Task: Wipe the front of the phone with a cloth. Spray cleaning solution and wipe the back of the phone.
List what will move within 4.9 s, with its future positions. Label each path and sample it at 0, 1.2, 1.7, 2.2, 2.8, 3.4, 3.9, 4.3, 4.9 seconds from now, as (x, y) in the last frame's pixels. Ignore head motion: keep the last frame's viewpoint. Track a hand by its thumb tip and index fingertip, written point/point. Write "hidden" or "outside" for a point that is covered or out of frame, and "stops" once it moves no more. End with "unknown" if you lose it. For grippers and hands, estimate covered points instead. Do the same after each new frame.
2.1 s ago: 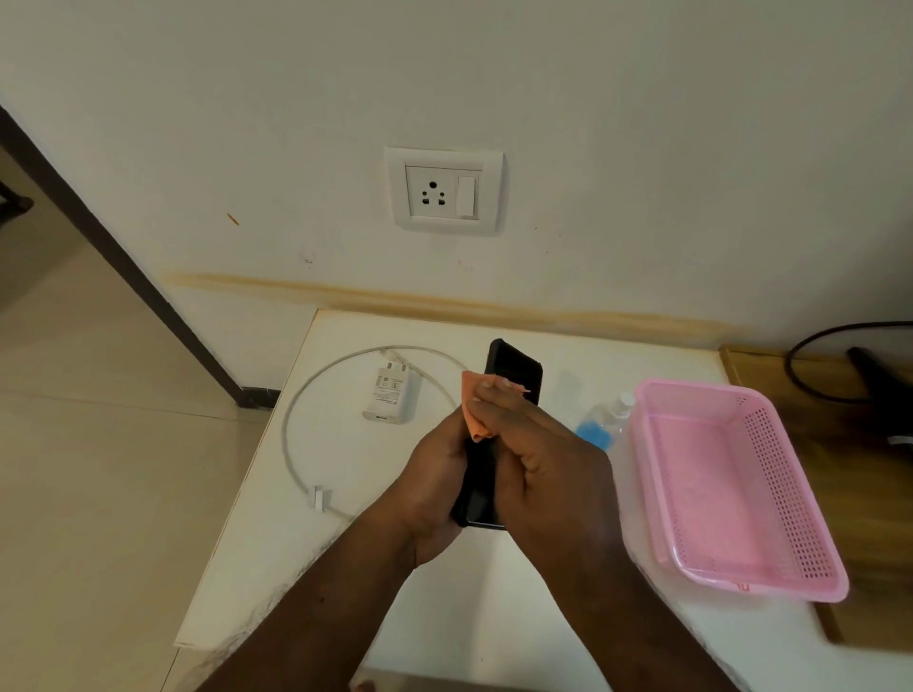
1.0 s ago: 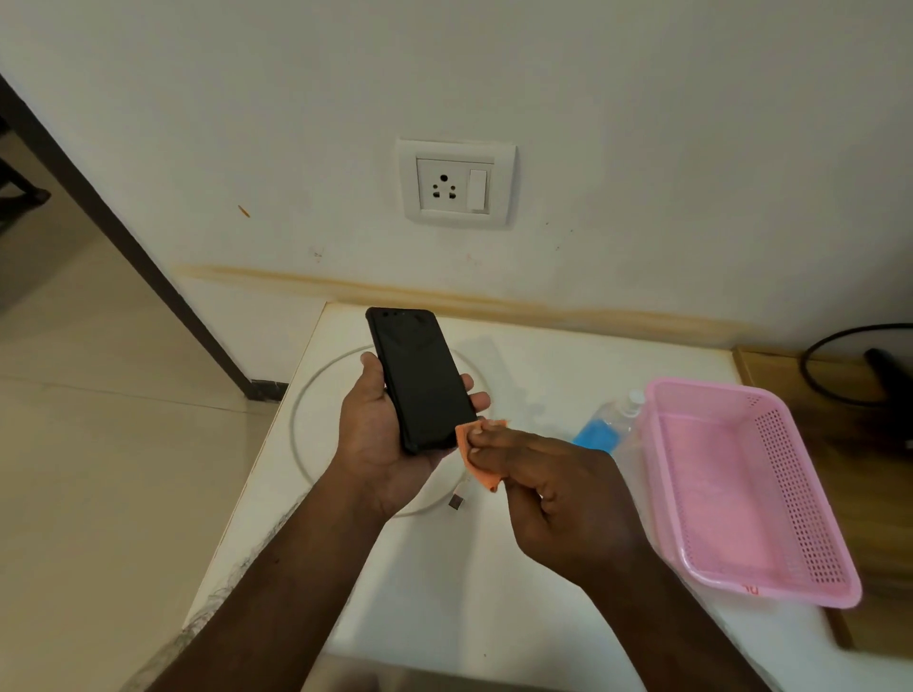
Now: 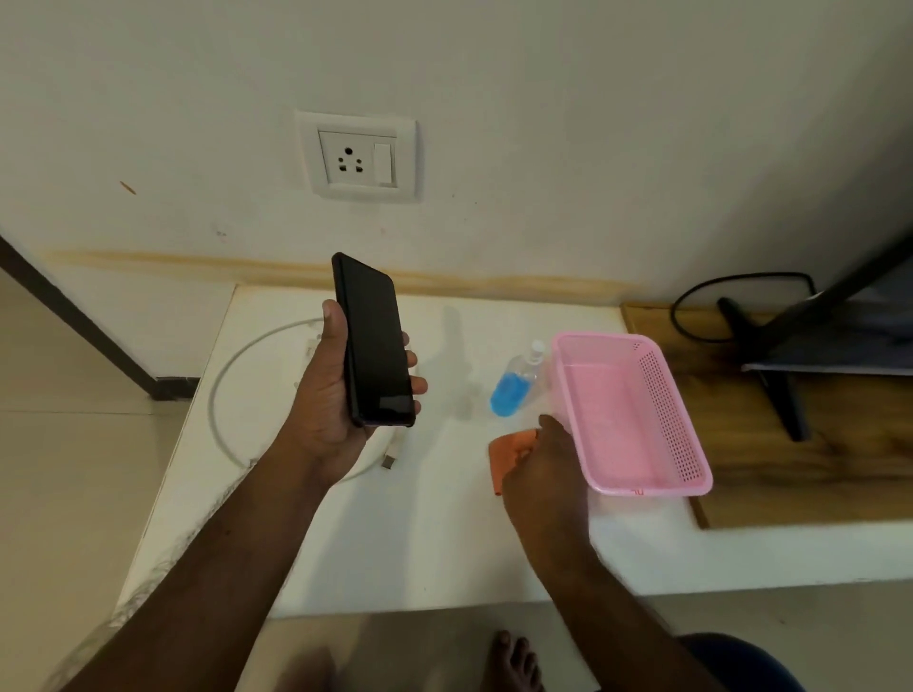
black smartphone: (374, 342) (439, 360) (405, 359) (362, 356) (370, 365) (378, 361) (385, 358) (350, 342) (388, 365)
orange cloth: (509, 459) hidden (510, 440) stops
small spray bottle of blue cleaner: (516, 381) (516, 381) (516, 381) (516, 381) (519, 373) (483, 391) (496, 391) (481, 401) (521, 371)
right hand: (516, 451)/(524, 430) (451, 411)/(422, 379) unknown

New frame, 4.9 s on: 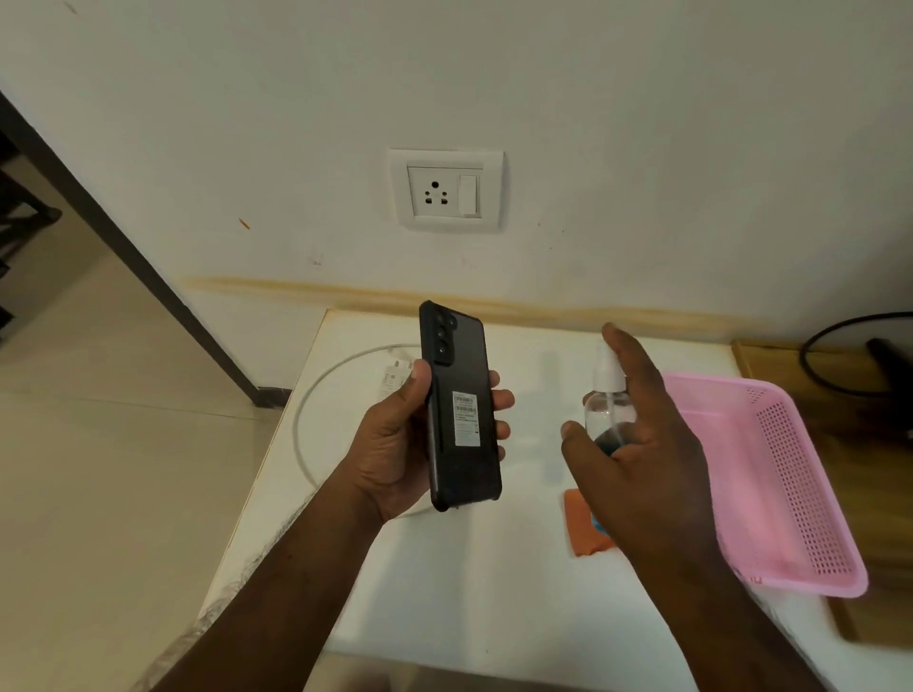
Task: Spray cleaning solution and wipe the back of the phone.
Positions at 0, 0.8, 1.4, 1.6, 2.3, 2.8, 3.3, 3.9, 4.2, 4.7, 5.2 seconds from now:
black smartphone: (461, 407) (465, 407) (448, 399) (445, 398) (438, 392) (438, 396) (516, 453) (491, 438) (485, 426) (492, 433) (497, 431)
orange cloth: (586, 522) (586, 522) (586, 522) (586, 522) (575, 539) (516, 496) (554, 375) (494, 388) (559, 376) (514, 377) (501, 384)
small spray bottle of blue cleaner: (611, 431) (638, 401) (620, 413) (620, 417) (610, 413) stops
left hand: (437, 365)/(501, 378) (440, 362)/(506, 381) (411, 357)/(498, 365) (410, 355)/(497, 363) (398, 350)/(490, 360) (402, 352)/(492, 367) (513, 406)/(554, 427) (481, 388)/(521, 392) (476, 373)/(535, 407) (478, 386)/(527, 396) (475, 386)/(516, 379)
right hand: (563, 422)/(605, 337) (620, 388)/(678, 341) (601, 407)/(644, 363) (603, 410)/(652, 364) (582, 503)/(569, 466) (557, 458)/(550, 462) (552, 367)/(542, 345) (512, 412)/(489, 381) (597, 372)/(583, 345) (538, 412)/(512, 379) (527, 412)/(504, 381)

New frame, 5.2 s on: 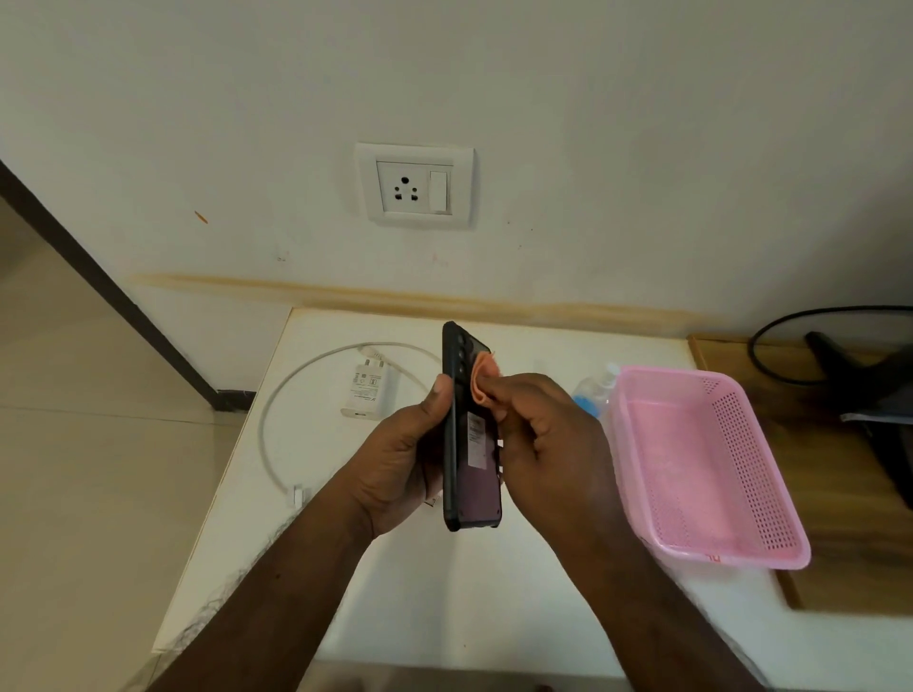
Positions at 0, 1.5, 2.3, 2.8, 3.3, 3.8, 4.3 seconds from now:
black smartphone: (472, 427) (447, 404) (425, 394) (462, 414) (422, 386) (450, 402) (477, 458)
orange cloth: (485, 378) (518, 381) (457, 465) (474, 392) (470, 454) (490, 484) (637, 387)
left hand: (449, 382)/(490, 375) (426, 360)/(477, 376) (400, 347)/(446, 353) (450, 370)/(485, 374) (414, 348)/(448, 356) (452, 376)/(451, 366) (524, 435)/(456, 436)
right hand: (502, 408)/(479, 377) (535, 395)/(510, 364) (476, 471)/(449, 465) (495, 415)/(470, 387) (472, 446)/(454, 430) (478, 473)/(469, 471) (646, 365)/(638, 350)

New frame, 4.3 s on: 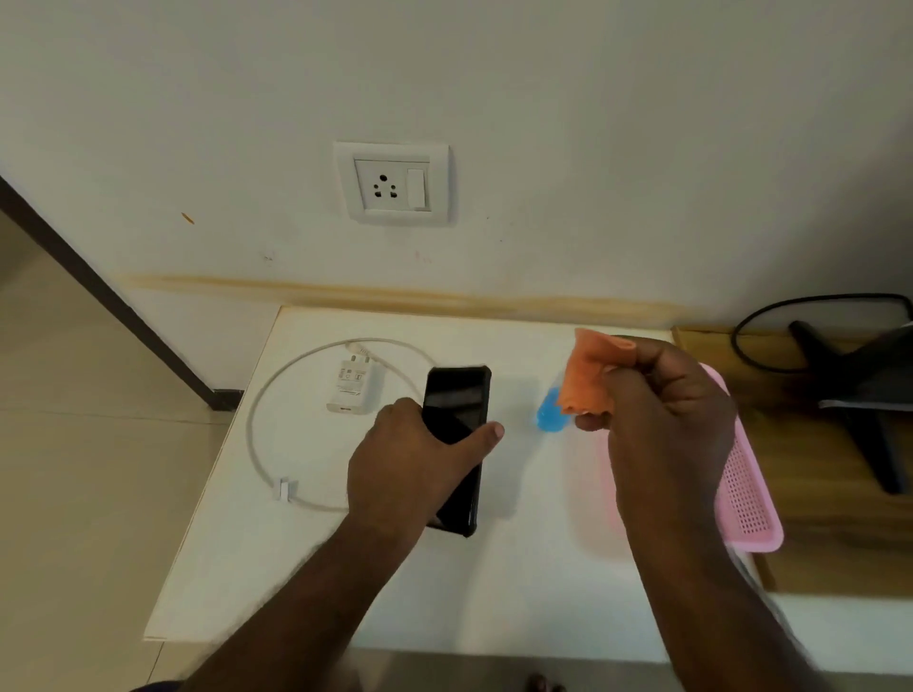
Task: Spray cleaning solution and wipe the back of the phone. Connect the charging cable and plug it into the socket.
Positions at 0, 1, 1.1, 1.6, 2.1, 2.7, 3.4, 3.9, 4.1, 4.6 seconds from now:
black smartphone: (456, 448) (499, 461) (502, 464) (478, 470) stops
orange cloth: (592, 372) (553, 488) (553, 485) (554, 472) (547, 467) (560, 467) stops
left hand: (499, 424)/(437, 428) (537, 449)/(458, 417) (537, 440)/(459, 412) (480, 467)/(443, 431) (478, 457)/(453, 433) (456, 446)/(434, 429) (366, 416)/(340, 384) (366, 420)/(348, 397) stops
right hand: (609, 352)/(598, 337) (535, 469)/(545, 460) (529, 472)/(549, 455) (543, 446)/(566, 425) (550, 455)/(549, 463) (528, 496)/(546, 476) (390, 387)/(398, 375) (439, 390)/(448, 382) (442, 392)/(449, 383) (414, 385)/(413, 383)

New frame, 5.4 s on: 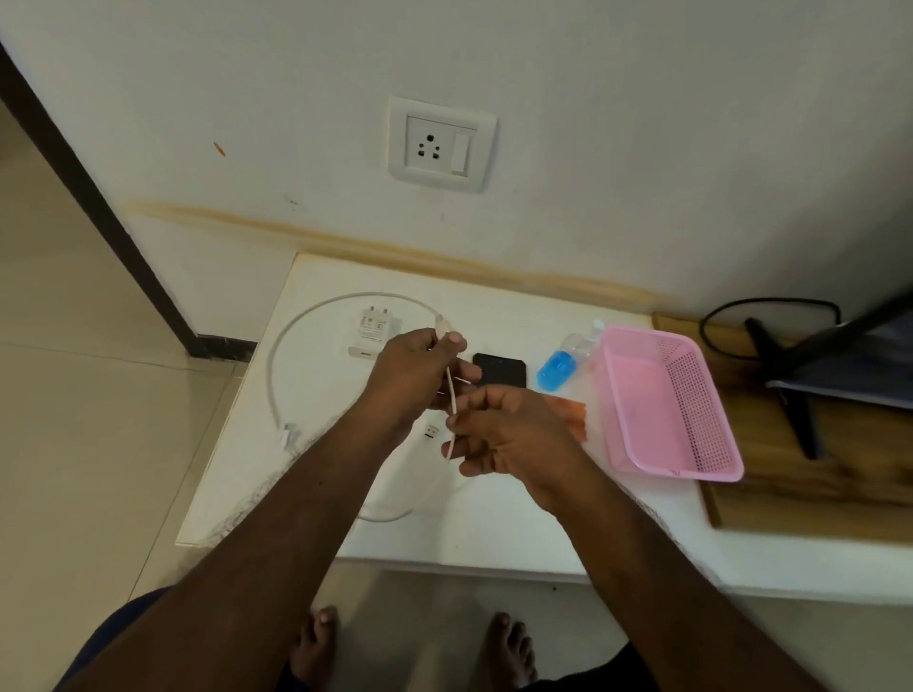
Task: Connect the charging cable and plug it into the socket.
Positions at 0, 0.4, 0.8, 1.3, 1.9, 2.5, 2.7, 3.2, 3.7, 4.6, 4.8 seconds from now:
black smartphone: (499, 377) (499, 377) (499, 377) (489, 387) (608, 298) (602, 306) (600, 304) (591, 301) (481, 364) (471, 345) (468, 345)
white charging cable: (274, 399) (259, 399) (250, 397) (234, 383) (287, 374) (282, 380) (272, 380) (284, 383) (256, 399) stops
white charger adapter: (371, 334) (371, 334) (371, 334) (371, 334) (371, 334) (371, 334) (371, 334) (371, 334) (371, 334) (354, 330) (350, 329)
left hand: (453, 333)/(463, 350) (458, 347)/(460, 366) (459, 342)/(468, 368) (448, 315)/(452, 330) (531, 315)/(528, 304) (528, 332)/(531, 330) (515, 342)/(518, 341) (450, 305)/(438, 290) (413, 367)/(393, 328) (385, 356)/(374, 340) (377, 356)/(372, 342)
right hand: (449, 411)/(449, 414) (475, 410)/(526, 409) (450, 410)/(524, 388) (457, 376)/(504, 386) (624, 265)/(578, 293) (601, 282)/(572, 298) (586, 284)/(570, 300) (572, 288)/(567, 301) (448, 355)/(489, 357) (448, 348)/(490, 339) (447, 347)/(491, 328)

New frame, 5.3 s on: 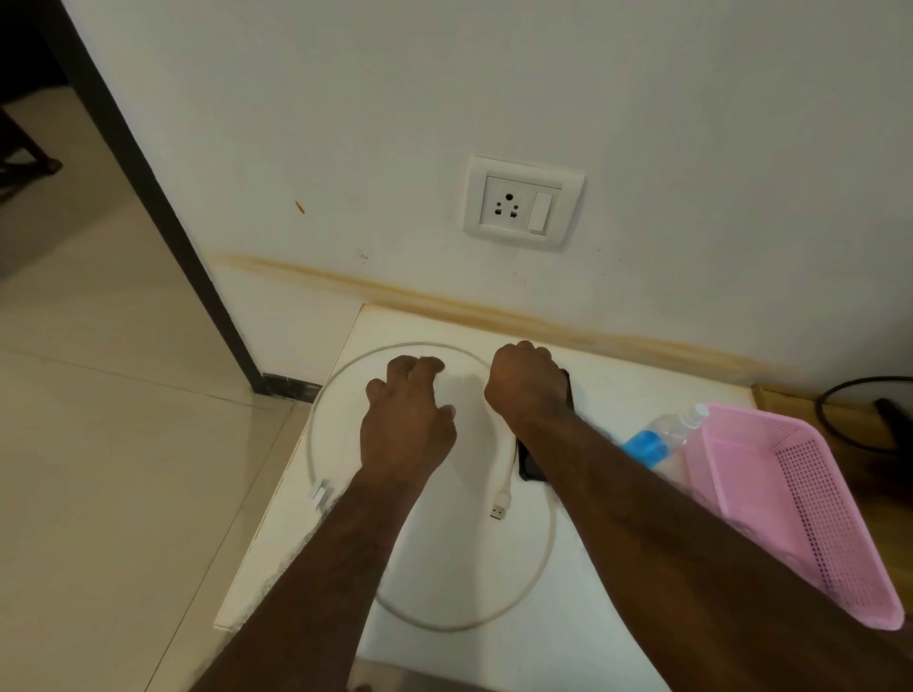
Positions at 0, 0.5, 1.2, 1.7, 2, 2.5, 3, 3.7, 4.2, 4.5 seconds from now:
white charging cable: (311, 464) (264, 481) (264, 505) (261, 495) (269, 490) (291, 487) (312, 492) (315, 489) (308, 491) (302, 492)
white charger adapter: (422, 382) (440, 334) (540, 341) (639, 385) (648, 400) (747, 377) (760, 365) (743, 362) (719, 363) (704, 366)
left hand: (447, 406)/(437, 364) (462, 362)/(433, 317) (540, 365)/(524, 291) (526, 361)/(482, 363) (563, 402)/(516, 428) (534, 351)/(549, 378) (581, 330)/(589, 381) (607, 352)/(596, 364) (593, 356)/(579, 368) (580, 361)/(566, 373)
right hand: (506, 376)/(504, 368) (464, 365)/(462, 371) (519, 400)/(497, 351) (628, 367)/(575, 376) (630, 379)/(580, 380) (697, 360)/(636, 361) (698, 349)/(635, 351) (683, 346)/(618, 348) (652, 357)/(610, 351) (628, 358)/(598, 359)

